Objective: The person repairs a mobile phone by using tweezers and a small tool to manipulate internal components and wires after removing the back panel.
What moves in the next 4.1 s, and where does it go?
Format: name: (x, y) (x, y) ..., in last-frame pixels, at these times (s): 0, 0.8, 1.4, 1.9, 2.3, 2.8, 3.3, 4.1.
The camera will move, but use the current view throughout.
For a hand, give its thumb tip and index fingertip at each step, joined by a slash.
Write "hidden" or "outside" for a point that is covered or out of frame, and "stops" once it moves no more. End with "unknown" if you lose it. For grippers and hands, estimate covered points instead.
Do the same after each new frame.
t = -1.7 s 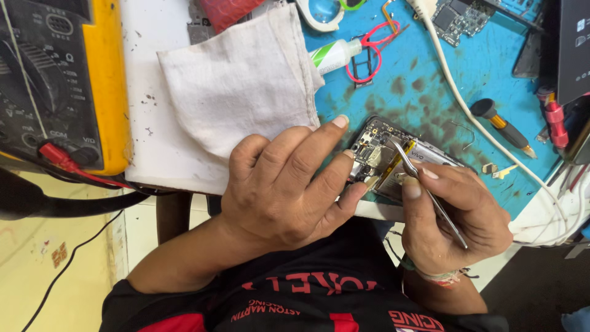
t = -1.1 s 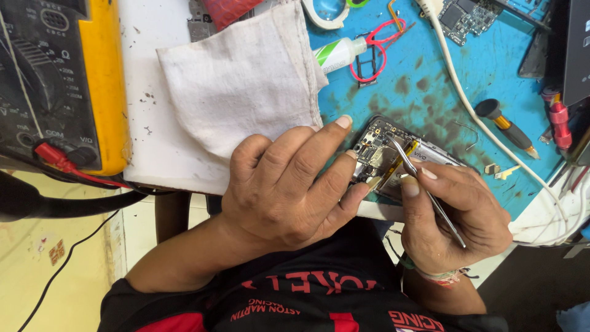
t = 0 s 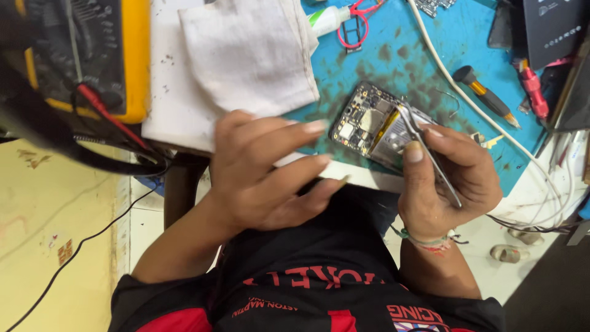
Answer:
metal tweezers: (430, 155) (436, 257) (306, 203) (447, 286) (450, 181) (433, 157) (439, 168) (440, 172)
black and yellow hot air gun: (23, 97) outside (345, 201) (239, 282) hidden hidden hidden hidden
left hand: (335, 179)/(318, 159) outside (312, 331)/(307, 323) (209, 309)/(212, 246) unknown
right hand: (418, 144)/(435, 139) (424, 242)/(424, 238) (307, 208)/(287, 229) (434, 271)/(461, 241) (437, 179)/(452, 149) (414, 145)/(428, 135) (412, 140)/(427, 140) (413, 137)/(420, 144)

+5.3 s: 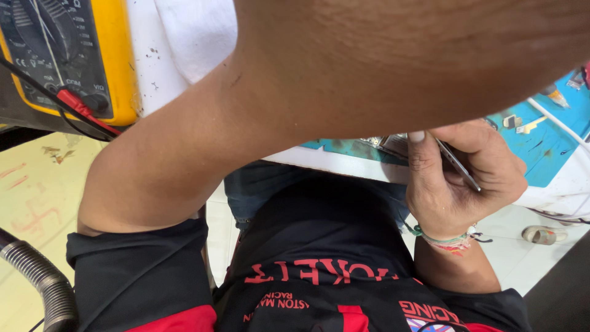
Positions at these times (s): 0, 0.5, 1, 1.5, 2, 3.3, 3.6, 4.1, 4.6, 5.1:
left hand: (495, 111)/(480, 83) (499, 112)/(484, 77) (501, 121)/(484, 81) (502, 124)/(484, 76) (503, 128)/(483, 76) (509, 141)/(487, 72) (507, 146)/(487, 74) (513, 149)/(492, 68) (512, 152)/(489, 66) (515, 158)/(492, 60)

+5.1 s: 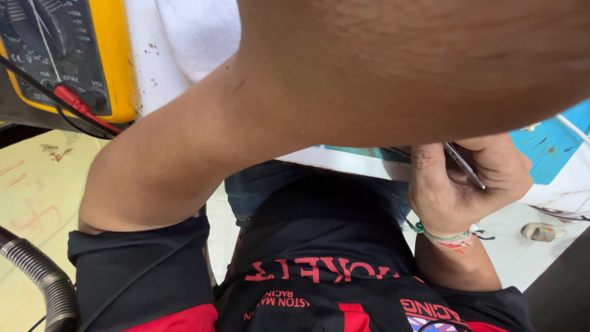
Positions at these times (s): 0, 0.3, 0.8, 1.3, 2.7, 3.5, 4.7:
metal tweezers: (456, 156) (463, 166) (432, 139) (431, 140) (441, 140) (442, 149) (440, 147)
left hand: (524, 160)/(502, 59) (446, 188)/(410, 79) outside outside (350, 150)/(351, 138) (324, 169)/(325, 156) (325, 175)/(326, 161)
right hand: (423, 124)/(432, 133) (425, 130)/(437, 137) (414, 122)/(427, 119) (413, 123)/(423, 122) (425, 123)/(438, 115) (420, 139)/(442, 133) (418, 138)/(443, 127)

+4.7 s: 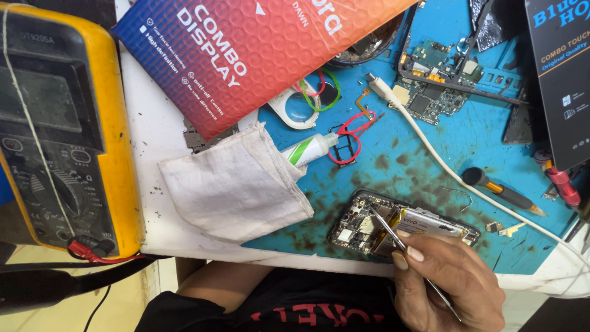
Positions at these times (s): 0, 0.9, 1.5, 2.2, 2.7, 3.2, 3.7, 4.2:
metal tweezers: (416, 265) (413, 262) (414, 262) (411, 260) (413, 262) (404, 284) (393, 292) (349, 299)
left hand: (321, 215)/(322, 200) (323, 216)/(324, 200) (322, 215)/(323, 199) (321, 214)/(323, 197) (322, 213)/(324, 195) (329, 209)/(332, 192) (351, 196)/(354, 179) (355, 198)/(359, 180)
right hand: (398, 246)/(418, 248) (400, 250)/(417, 249) (400, 249)/(416, 249) (396, 245)/(411, 247) (400, 247)/(416, 248) (391, 259)/(406, 261) (385, 262)/(400, 264) (340, 267)/(346, 268)

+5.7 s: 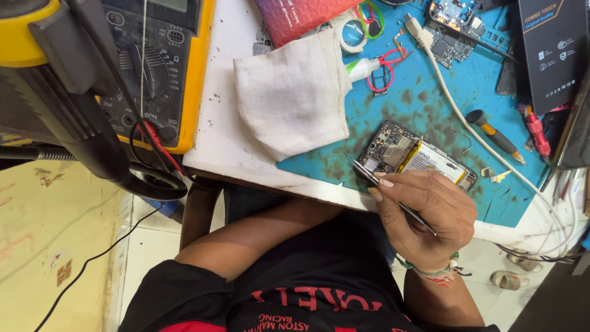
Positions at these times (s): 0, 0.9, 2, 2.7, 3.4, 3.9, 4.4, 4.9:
opened smartphone with exposed battery: (413, 162) (413, 162) (403, 174) (400, 179) (396, 248) hidden hidden hidden
metal tweezers: (392, 196) (475, 159) (553, 170) stops
left hand: (356, 188)/(362, 170) (354, 183)/(362, 166) (401, 215)/(387, 137) (398, 219)/(387, 147) (416, 289)/(425, 208) outside (419, 317)/(447, 293) (420, 312)/(439, 273)
right hand: (381, 186)/(386, 179) (454, 139)/(471, 136) (487, 198)/(516, 195) (400, 228)/(458, 192) (385, 290)/(472, 289) outside outside outside/(455, 328)

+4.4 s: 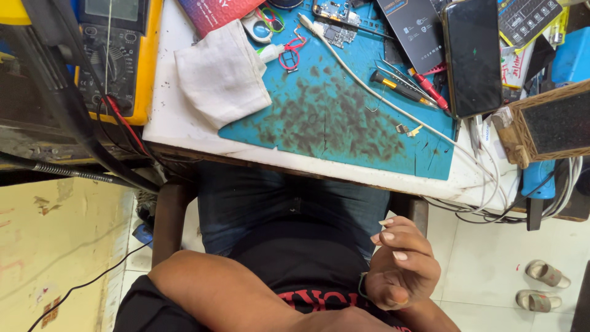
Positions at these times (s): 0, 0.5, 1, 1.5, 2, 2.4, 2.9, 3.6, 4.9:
opened smartphone with exposed battery: hidden hidden hidden (332, 137) (337, 123) (337, 117) (337, 106) (328, 103) (326, 104)
metal tweezers: (404, 78) (404, 78) (404, 78) (404, 78) (404, 78) (383, 67) (368, 32) (342, 72) (336, 76)
left hand: (382, 268)/(400, 237) (384, 265)/(393, 225) (383, 270)/(396, 246) (283, 121)/(347, 92) (315, 198)/(312, 163) (312, 143)/(296, 56) (314, 129)/(299, 47) (312, 120)/(299, 44) (311, 116)/(299, 48)
right hand: (399, 299)/(399, 254) (394, 286)/(398, 249) (406, 284)/(411, 246) (335, 188)/(358, 136) (391, 96)/(393, 88) (391, 76)/(396, 75) (366, 44)/(370, 34) (345, 88)/(350, 82) (339, 96)/(345, 86)

